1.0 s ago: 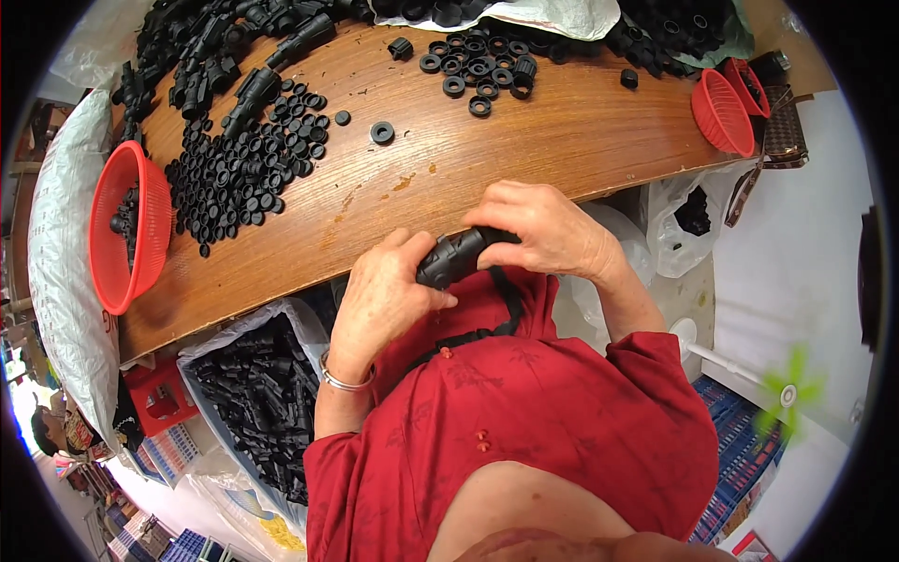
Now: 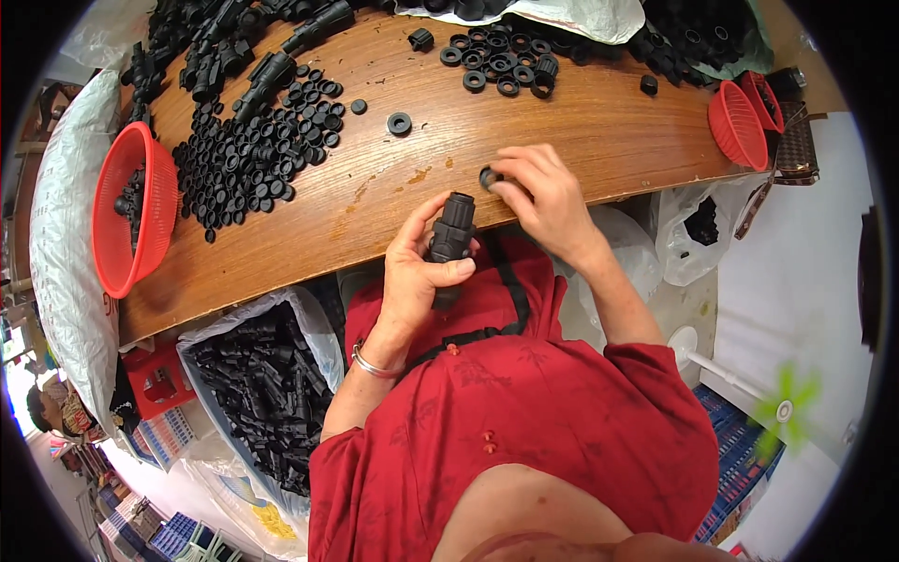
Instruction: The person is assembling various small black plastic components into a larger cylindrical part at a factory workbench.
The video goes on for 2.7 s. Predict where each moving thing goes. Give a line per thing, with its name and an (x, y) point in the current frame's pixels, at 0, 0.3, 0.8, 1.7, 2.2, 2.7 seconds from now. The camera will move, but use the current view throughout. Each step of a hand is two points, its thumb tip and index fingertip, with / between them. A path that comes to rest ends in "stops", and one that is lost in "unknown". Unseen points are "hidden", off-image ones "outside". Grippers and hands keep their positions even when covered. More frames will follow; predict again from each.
black plastic cylindrical scope body: (451, 246) (474, 244) (525, 156) (516, 163) (517, 170) (522, 142)
left hand: (483, 273)/(452, 195) (471, 215)/(476, 193) (498, 203)/(484, 175) (473, 173)/(467, 144) (523, 149)/(538, 147) (435, 150)/(457, 140)
right hand: (507, 187)/(510, 168) (481, 307)/(480, 262) (514, 180)/(529, 152) (501, 188)/(518, 159) (499, 194)/(512, 160) (518, 158)/(532, 137)

